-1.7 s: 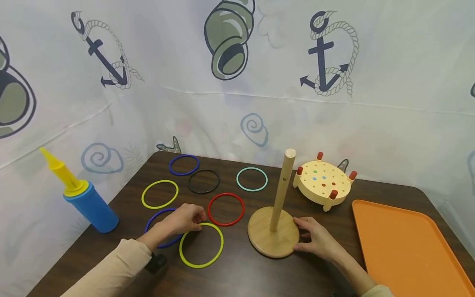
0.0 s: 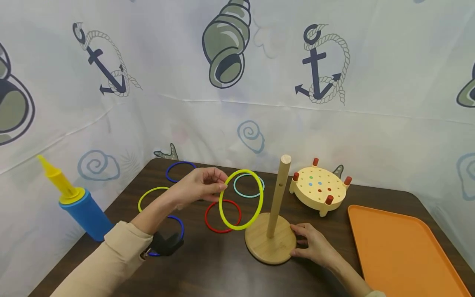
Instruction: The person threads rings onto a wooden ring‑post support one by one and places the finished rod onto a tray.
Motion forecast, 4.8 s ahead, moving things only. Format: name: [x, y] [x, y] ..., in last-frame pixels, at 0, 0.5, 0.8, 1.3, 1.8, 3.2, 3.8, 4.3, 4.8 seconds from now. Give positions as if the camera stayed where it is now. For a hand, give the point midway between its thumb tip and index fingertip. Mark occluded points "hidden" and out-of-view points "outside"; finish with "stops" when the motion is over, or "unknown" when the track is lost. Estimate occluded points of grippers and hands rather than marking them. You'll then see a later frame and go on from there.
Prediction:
yellow plastic ring: [241, 200] [278, 172] [283, 189] [269, 224] [267, 232] [271, 235] stops
left hand: [221, 186] [251, 165] [256, 180] [247, 212] [248, 218] [245, 215] [218, 207] [171, 209] [148, 219]

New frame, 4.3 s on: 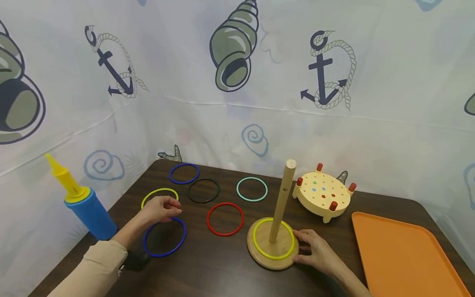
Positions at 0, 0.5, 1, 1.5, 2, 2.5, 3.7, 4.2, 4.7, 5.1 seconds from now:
blue plastic ring: [165, 237] [165, 237] [164, 237] [165, 238] [170, 239] [188, 224] [259, 180] [284, 183] [278, 218] [273, 235]
left hand: [175, 210] [151, 219] [146, 226] [146, 228] [153, 224] [171, 212] [235, 167] [258, 171] [256, 205] [253, 221]

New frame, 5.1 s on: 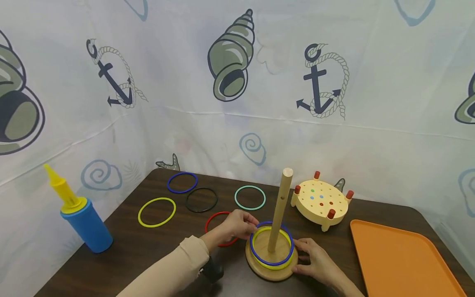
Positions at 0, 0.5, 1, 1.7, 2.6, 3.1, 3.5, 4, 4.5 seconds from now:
left hand: [251, 229] [253, 232] [253, 233] [253, 232] [208, 213] [205, 220] [204, 222] [204, 223] [208, 215]

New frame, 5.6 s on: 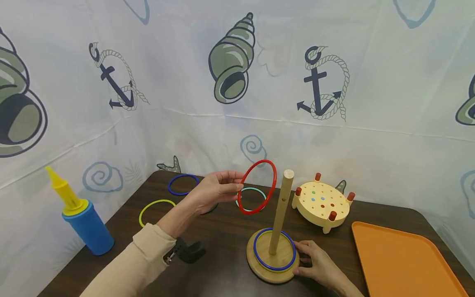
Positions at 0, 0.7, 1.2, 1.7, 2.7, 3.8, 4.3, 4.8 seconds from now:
red plastic ring: [257, 187] [286, 197] [279, 228] [276, 242] [275, 248] stops
left hand: [238, 183] [262, 191] [256, 218] [254, 230] [254, 235] [232, 220] [211, 211] [185, 202]

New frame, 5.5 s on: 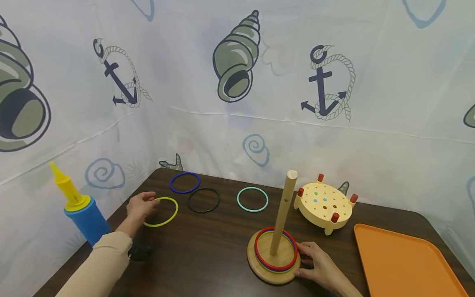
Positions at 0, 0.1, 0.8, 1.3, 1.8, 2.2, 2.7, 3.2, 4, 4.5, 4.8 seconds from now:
yellow plastic ring: [160, 212] [160, 212] [160, 212] [160, 212] [160, 212] [161, 212] [161, 212] [172, 199] [216, 182] [246, 181] [269, 184]
left hand: [151, 198] [148, 198] [140, 204] [137, 208] [137, 209] [137, 209] [138, 211] [151, 200] [195, 178] [224, 173] [245, 174]

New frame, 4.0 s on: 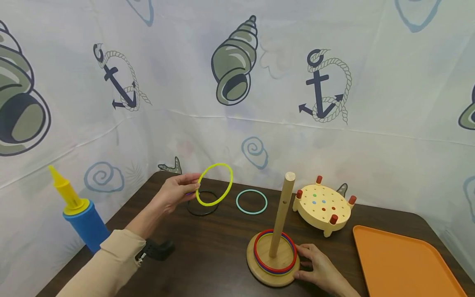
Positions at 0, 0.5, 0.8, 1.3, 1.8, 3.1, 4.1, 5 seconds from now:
yellow plastic ring: [215, 184] [245, 183] [267, 185] [287, 201] [279, 231] [276, 250] stops
left hand: [194, 181] [223, 175] [244, 176] [263, 190] [256, 219] [255, 236] [237, 205] [232, 196]

